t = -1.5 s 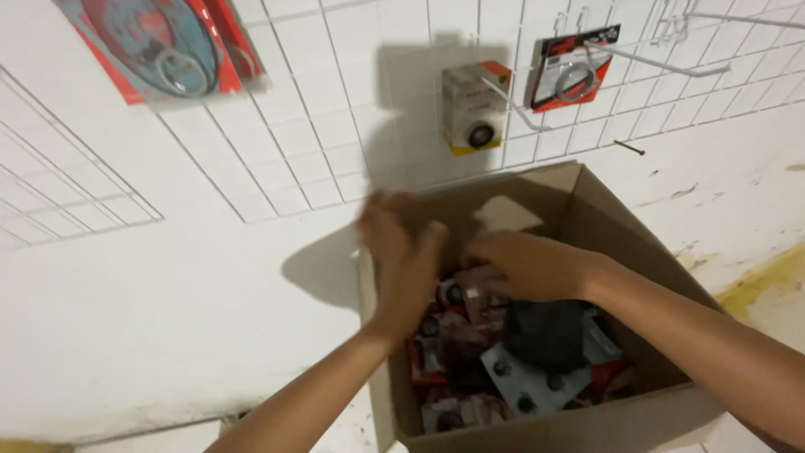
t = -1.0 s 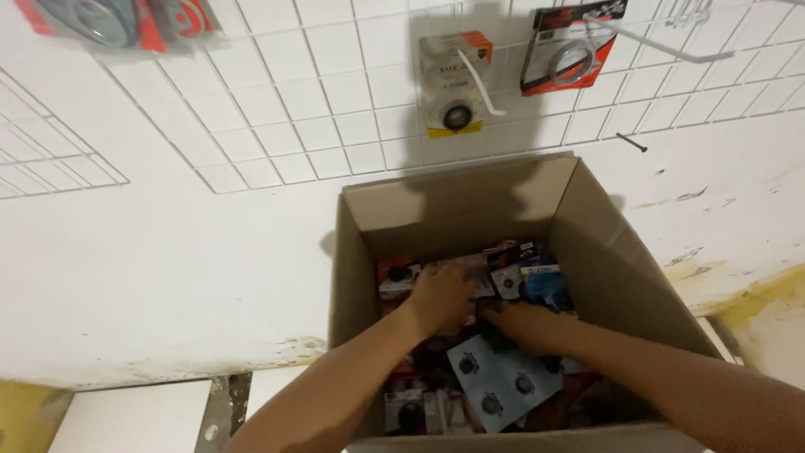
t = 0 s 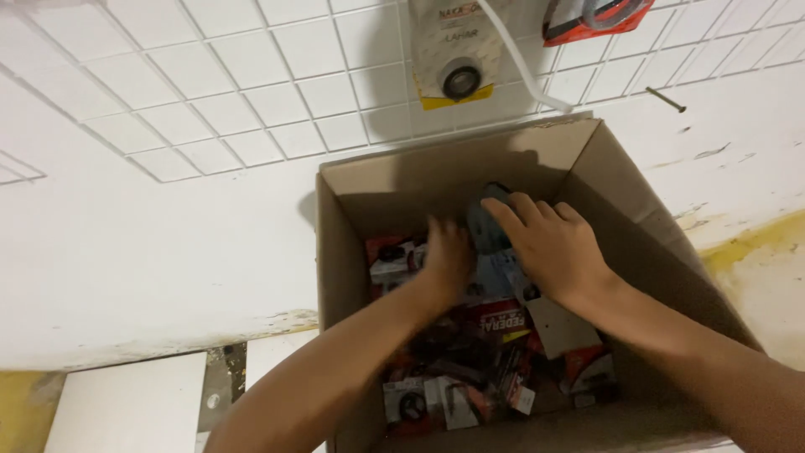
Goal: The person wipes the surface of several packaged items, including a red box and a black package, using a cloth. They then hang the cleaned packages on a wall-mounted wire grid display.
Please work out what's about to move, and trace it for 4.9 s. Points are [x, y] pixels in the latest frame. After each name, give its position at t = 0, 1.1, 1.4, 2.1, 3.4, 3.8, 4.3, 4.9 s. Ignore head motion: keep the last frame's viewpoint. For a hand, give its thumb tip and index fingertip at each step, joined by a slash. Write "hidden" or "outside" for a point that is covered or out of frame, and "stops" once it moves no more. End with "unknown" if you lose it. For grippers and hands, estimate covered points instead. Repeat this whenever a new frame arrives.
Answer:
dark grey cloth: [491, 220] [539, 153] [539, 146] [515, 200] [523, 174] [525, 182] [501, 197] [523, 229]
black and orange oil seal package: [513, 271] [520, 211] [502, 187] [481, 247] [495, 256] [501, 270] [492, 258] [490, 271]
light blue blister card of seals: [482, 279] [399, 309] stops
left hand: [454, 270]/[456, 245] [495, 183]/[487, 180] [462, 130]/[464, 149] [409, 172]/[492, 175] [435, 183]/[514, 194] [436, 200]/[527, 203] [421, 191]/[501, 181] [423, 200]/[503, 212]
right hand: [520, 219]/[488, 192] [555, 180]/[558, 128] [563, 189]/[564, 122] [506, 252]/[494, 183] [514, 221]/[517, 154] [513, 229]/[512, 166] [491, 240]/[489, 168] [464, 292]/[467, 236]

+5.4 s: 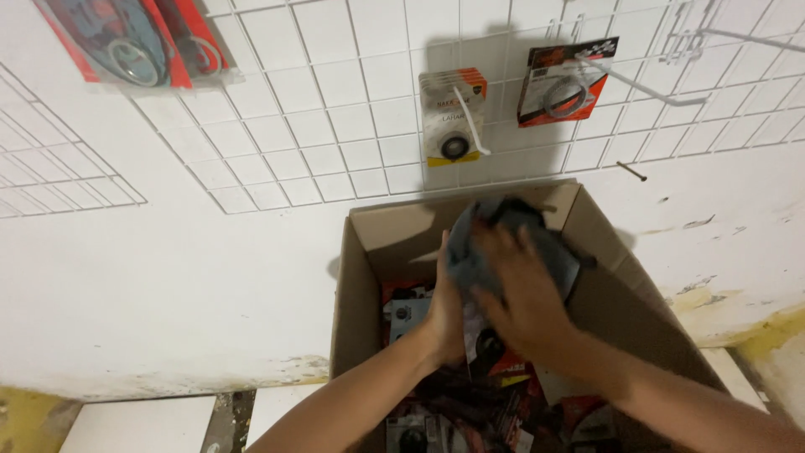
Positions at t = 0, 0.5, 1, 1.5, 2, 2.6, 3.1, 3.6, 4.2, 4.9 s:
dark grey cloth: [506, 249] [519, 214] [508, 241] [558, 214] [506, 251] [481, 319] [475, 322] [466, 332] [480, 368] [459, 295]
black and orange oil seal package: [488, 308] [497, 302] [493, 301] [482, 289] [491, 302] [473, 269] [477, 269] [467, 262] stops
left hand: [447, 251]/[472, 253] [440, 238]/[469, 257] [437, 233]/[502, 249] [398, 251]/[462, 255] [423, 235]/[499, 250] [420, 221]/[495, 220] [426, 221]/[451, 268] [414, 199]/[480, 217] [403, 217]/[451, 201] [408, 227]/[484, 219]
right hand: [471, 288]/[476, 238] [510, 246]/[523, 195] [490, 285]/[501, 228] [607, 169]/[584, 189] [517, 235]/[526, 190] [469, 348]/[438, 311] [471, 343]/[443, 339] [467, 342]/[433, 349] [492, 364]/[474, 325] [466, 323]/[432, 309]

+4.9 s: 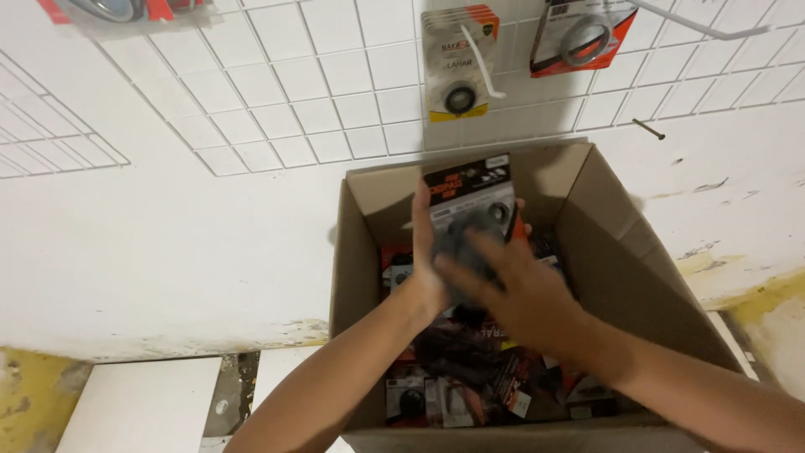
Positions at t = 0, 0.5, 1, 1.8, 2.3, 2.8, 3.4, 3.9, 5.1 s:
dark grey cloth: [468, 258] [474, 244] [524, 183] [516, 199] [482, 239] [522, 192] [513, 207] [473, 270] [481, 259]
black and orange oil seal package: [474, 224] [495, 232] [495, 250] [502, 257] [505, 252] [500, 258] [500, 262] [486, 234] [503, 249]
left hand: [417, 184]/[498, 177] [438, 191]/[494, 204] [431, 177]/[493, 199] [453, 195]/[468, 190] [454, 194]/[510, 218] [440, 188]/[470, 194] [440, 192]/[506, 210] [427, 181]/[521, 193] [446, 197]/[502, 219]
right hand: [475, 287]/[440, 272] [502, 265]/[470, 258] [547, 202]/[515, 172] [543, 218]/[510, 201] [493, 259]/[463, 261] [548, 222]/[515, 190] [545, 232]/[511, 210] [488, 277]/[455, 280] [509, 269]/[471, 270]

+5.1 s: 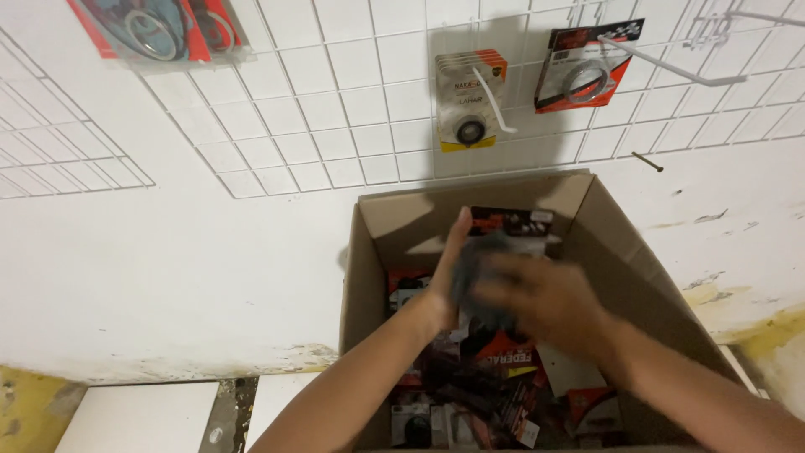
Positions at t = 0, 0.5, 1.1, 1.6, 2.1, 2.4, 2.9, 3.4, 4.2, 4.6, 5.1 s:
dark grey cloth: [484, 279] [476, 315] [475, 288] [514, 235] [505, 257] [518, 236] [493, 273] [488, 280] [500, 264] [495, 258] [533, 230]
black and orange oil seal package: [506, 271] [496, 268] [484, 255] [493, 265] [476, 252] [474, 245] [460, 247] [462, 245] [507, 292] [502, 295] [495, 273]
left hand: [451, 220]/[504, 242] [441, 205]/[518, 229] [408, 200]/[492, 213] [429, 185]/[487, 218] [391, 219]/[452, 209] [388, 205]/[467, 196] [402, 194]/[482, 193] [390, 201]/[494, 197] [445, 228]/[514, 243] [443, 226]/[516, 241] [413, 219]/[485, 226]
right hand: [512, 289]/[475, 290] [479, 342]/[464, 314] [491, 299]/[487, 273] [538, 249]/[507, 225] [532, 269]/[505, 254] [548, 254]/[512, 222] [523, 293]/[487, 259] [502, 285]/[475, 270] [520, 289]/[501, 254] [524, 282]/[498, 244] [552, 249]/[533, 207]

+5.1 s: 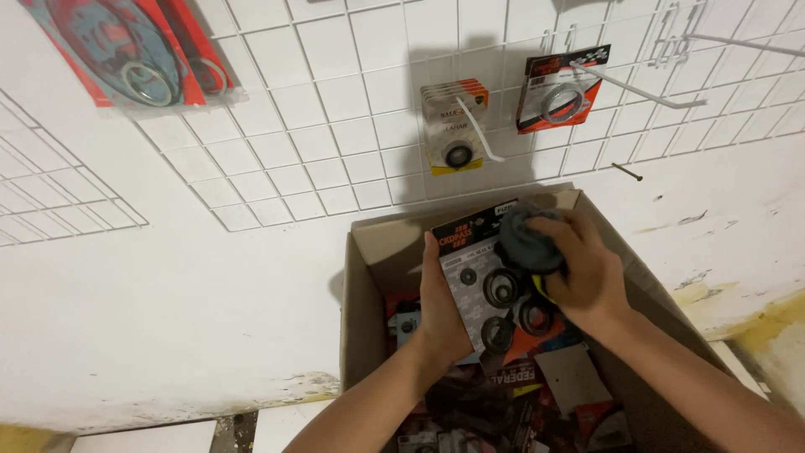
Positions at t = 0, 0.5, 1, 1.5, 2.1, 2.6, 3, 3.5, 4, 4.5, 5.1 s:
dark grey cloth: [528, 242] [521, 253] [550, 241] [490, 282] [481, 288] [496, 248] [494, 256] [518, 226] [508, 229] [477, 291] [483, 275]
black and orange oil seal package: [494, 287] [500, 294] [488, 276] [469, 280] [490, 271] [491, 279] [471, 265] [499, 289] [505, 297] [505, 284] [476, 246]
left hand: [410, 237]/[481, 240] [438, 242]/[507, 256] [404, 228]/[479, 246] [414, 207]/[475, 238] [431, 227]/[506, 246] [429, 222]/[490, 223] [408, 217]/[465, 214] [444, 222]/[503, 239] [459, 228]/[507, 242] [447, 221]/[515, 235] [407, 210]/[488, 208]
right hand: [549, 259]/[527, 219] [509, 269]/[514, 253] [559, 192]/[554, 182] [490, 311]/[482, 231] [506, 316]/[472, 297] [518, 247]/[476, 238] [515, 261]/[475, 250] [551, 254]/[513, 219] [537, 240]/[506, 230] [490, 302]/[480, 274] [527, 305]/[478, 278]

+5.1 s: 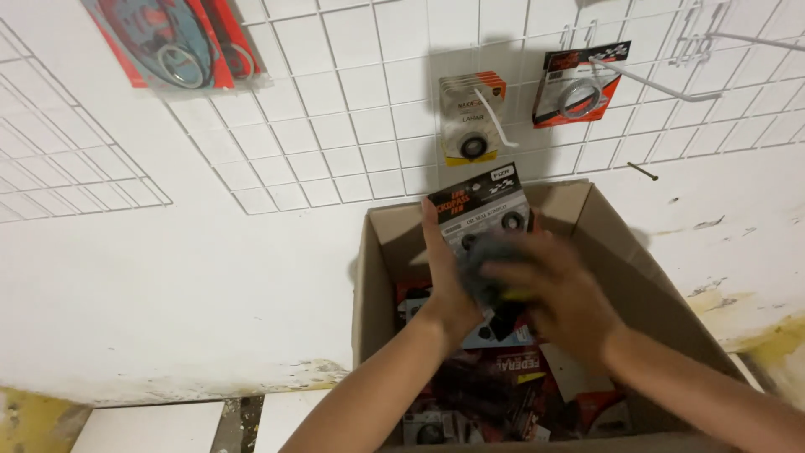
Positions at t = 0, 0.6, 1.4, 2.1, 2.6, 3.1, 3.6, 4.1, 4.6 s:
dark grey cloth: [493, 271] [524, 261] [464, 343] [537, 246] [513, 252] [489, 291] [490, 285] [496, 271] [473, 306]
black and orange oil seal package: [488, 242] [480, 265] [458, 252] [448, 248] [469, 260] [455, 252] [447, 251] [437, 244] [442, 247]
left hand: [421, 204]/[501, 205] [396, 222]/[469, 235] [381, 225]/[443, 207] [371, 215]/[439, 194] [391, 221]/[464, 218] [412, 195]/[483, 207] [380, 202]/[461, 204] [353, 221]/[415, 203] [360, 219]/[427, 201]
right hand: [537, 302]/[488, 273] [533, 260]/[514, 205] [484, 374]/[460, 359] [556, 260]/[532, 226] [534, 259]/[506, 248] [508, 297]/[484, 308] [510, 294]/[496, 299] [515, 279]/[498, 274] [494, 318]/[468, 326]

